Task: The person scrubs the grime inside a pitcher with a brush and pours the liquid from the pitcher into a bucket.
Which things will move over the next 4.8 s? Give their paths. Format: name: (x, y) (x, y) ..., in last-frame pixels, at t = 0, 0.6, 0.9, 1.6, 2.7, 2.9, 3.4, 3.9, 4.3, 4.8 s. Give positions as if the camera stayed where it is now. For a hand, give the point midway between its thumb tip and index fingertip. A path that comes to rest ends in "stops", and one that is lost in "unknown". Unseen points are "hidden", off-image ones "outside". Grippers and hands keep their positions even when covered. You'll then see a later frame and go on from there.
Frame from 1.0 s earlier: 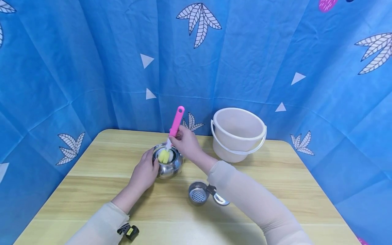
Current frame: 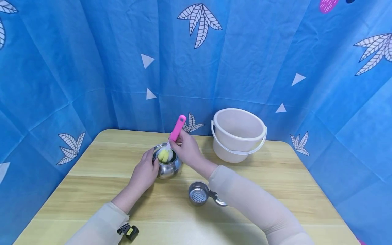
sponge brush with pink handle: (173, 140) (171, 140) (169, 141) (166, 142) (163, 138) (162, 136) (161, 135) (162, 134) (165, 133) (168, 134)
right hand: (167, 139) (165, 140) (164, 141) (161, 143) (157, 140) (156, 139) (155, 138) (157, 136) (159, 134) (162, 133)

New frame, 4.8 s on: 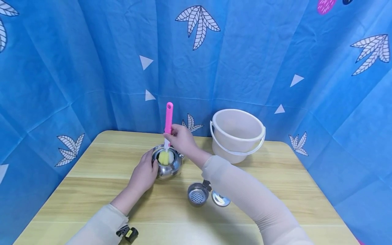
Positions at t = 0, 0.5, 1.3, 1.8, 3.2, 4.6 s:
sponge brush with pink handle: (167, 135) (171, 135) (174, 135) (174, 137) (171, 142) (166, 146)
right hand: (161, 134) (165, 133) (169, 135) (169, 136) (165, 143) (162, 148)

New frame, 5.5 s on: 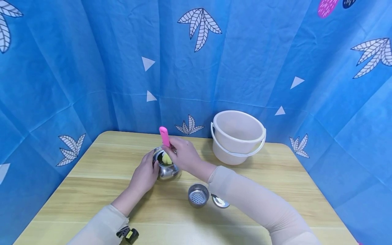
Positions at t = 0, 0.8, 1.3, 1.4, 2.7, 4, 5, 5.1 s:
sponge brush with pink handle: (167, 145) (164, 140) (166, 137) (166, 136) (171, 135) (175, 135) (179, 134) (179, 134)
right hand: (161, 148) (159, 144) (160, 139) (160, 139) (165, 135) (170, 133) (174, 131) (174, 131)

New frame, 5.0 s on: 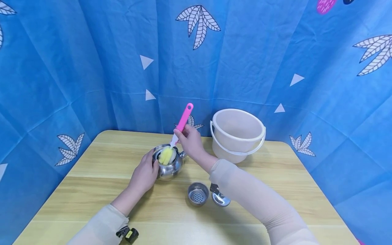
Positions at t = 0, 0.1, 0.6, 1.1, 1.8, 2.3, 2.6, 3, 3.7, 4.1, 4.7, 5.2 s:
sponge brush with pink handle: (177, 134) (178, 133) (180, 132) (182, 132) (189, 131) (196, 130) (201, 132) (207, 135) (220, 138) (229, 139) (244, 141) (254, 142)
right hand: (172, 131) (172, 130) (176, 127) (179, 125) (187, 123) (194, 124) (199, 125) (205, 129) (217, 131) (228, 133) (243, 134) (254, 135)

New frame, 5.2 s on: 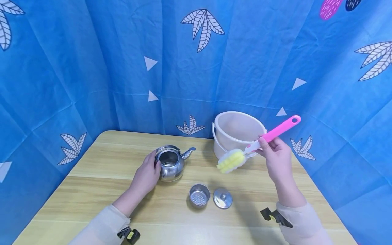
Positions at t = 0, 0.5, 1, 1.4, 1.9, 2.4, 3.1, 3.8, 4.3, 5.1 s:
sponge brush with pink handle: (257, 144) (266, 146) (277, 149) (290, 150) (294, 151) (293, 150) (287, 154) (283, 155) (281, 157) (280, 159)
right hand: (257, 138) (266, 140) (276, 144) (289, 144) (292, 145) (290, 146) (285, 150) (280, 153) (277, 157) (274, 159)

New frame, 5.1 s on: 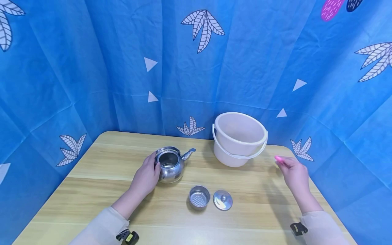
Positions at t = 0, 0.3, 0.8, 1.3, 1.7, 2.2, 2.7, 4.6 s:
sponge brush with pink handle: (281, 161) (280, 163) (279, 163) (277, 164) (274, 165) (271, 167) (268, 170) (265, 176)
right hand: (275, 160) (273, 162) (273, 163) (270, 165) (265, 167) (263, 171) (260, 174) (258, 182)

